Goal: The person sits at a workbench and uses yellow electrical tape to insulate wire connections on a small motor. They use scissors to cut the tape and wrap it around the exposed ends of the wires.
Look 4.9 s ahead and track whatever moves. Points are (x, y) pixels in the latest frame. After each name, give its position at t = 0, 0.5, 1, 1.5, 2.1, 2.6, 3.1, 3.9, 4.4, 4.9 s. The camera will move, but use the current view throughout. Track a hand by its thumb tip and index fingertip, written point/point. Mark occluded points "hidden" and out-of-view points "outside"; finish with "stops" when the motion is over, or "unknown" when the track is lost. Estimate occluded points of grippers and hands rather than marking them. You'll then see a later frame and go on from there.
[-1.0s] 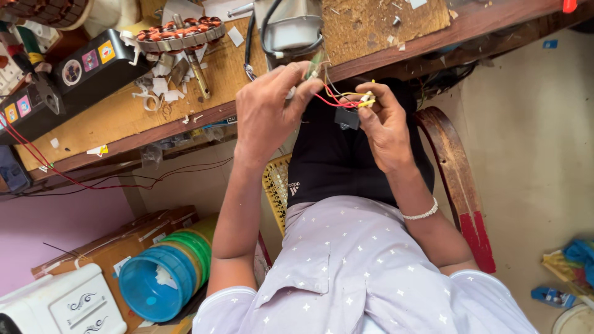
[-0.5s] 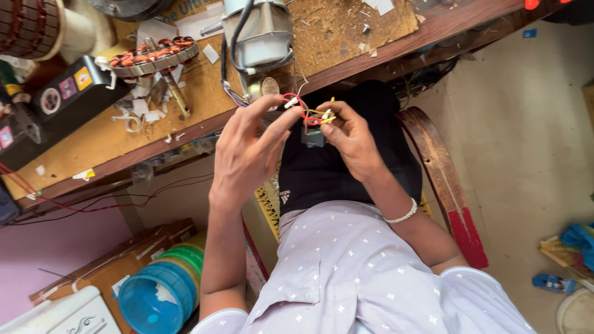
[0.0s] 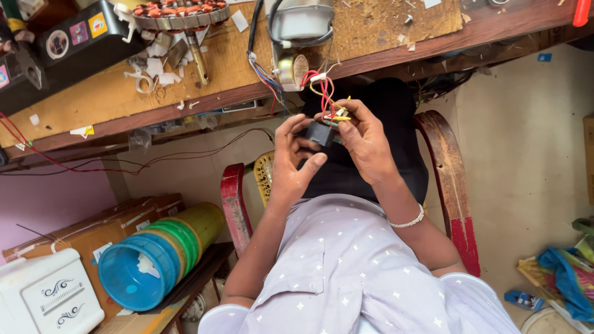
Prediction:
black capacitor with red and yellow wires: (322, 130) (350, 121) (306, 124) (327, 136) (343, 128) (364, 119) (358, 123) (355, 129) (351, 132) (366, 119)
left hand: (325, 155)/(301, 115) (332, 143)/(320, 117) (321, 116)/(318, 104) (302, 111)/(326, 108) (344, 129)/(341, 116) (349, 130)/(346, 118) (264, 107)/(263, 106) (326, 129)/(323, 122) (336, 126)/(325, 123) (238, 119)/(238, 116)
right hand: (342, 122)/(334, 107) (362, 120)/(360, 101) (326, 141)/(323, 117) (376, 131)/(368, 126) (367, 135)/(364, 126) (394, 121)/(384, 120) (400, 122)/(386, 132) (402, 131)/(381, 148) (392, 129)/(375, 146) (420, 121)/(401, 133)

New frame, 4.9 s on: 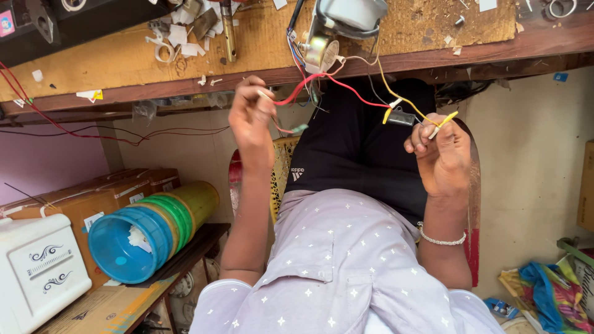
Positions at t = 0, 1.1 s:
left hand: (267, 98)/(265, 95) (307, 60)/(309, 37)
right hand: (453, 127)/(429, 136) (439, 132)/(417, 137)

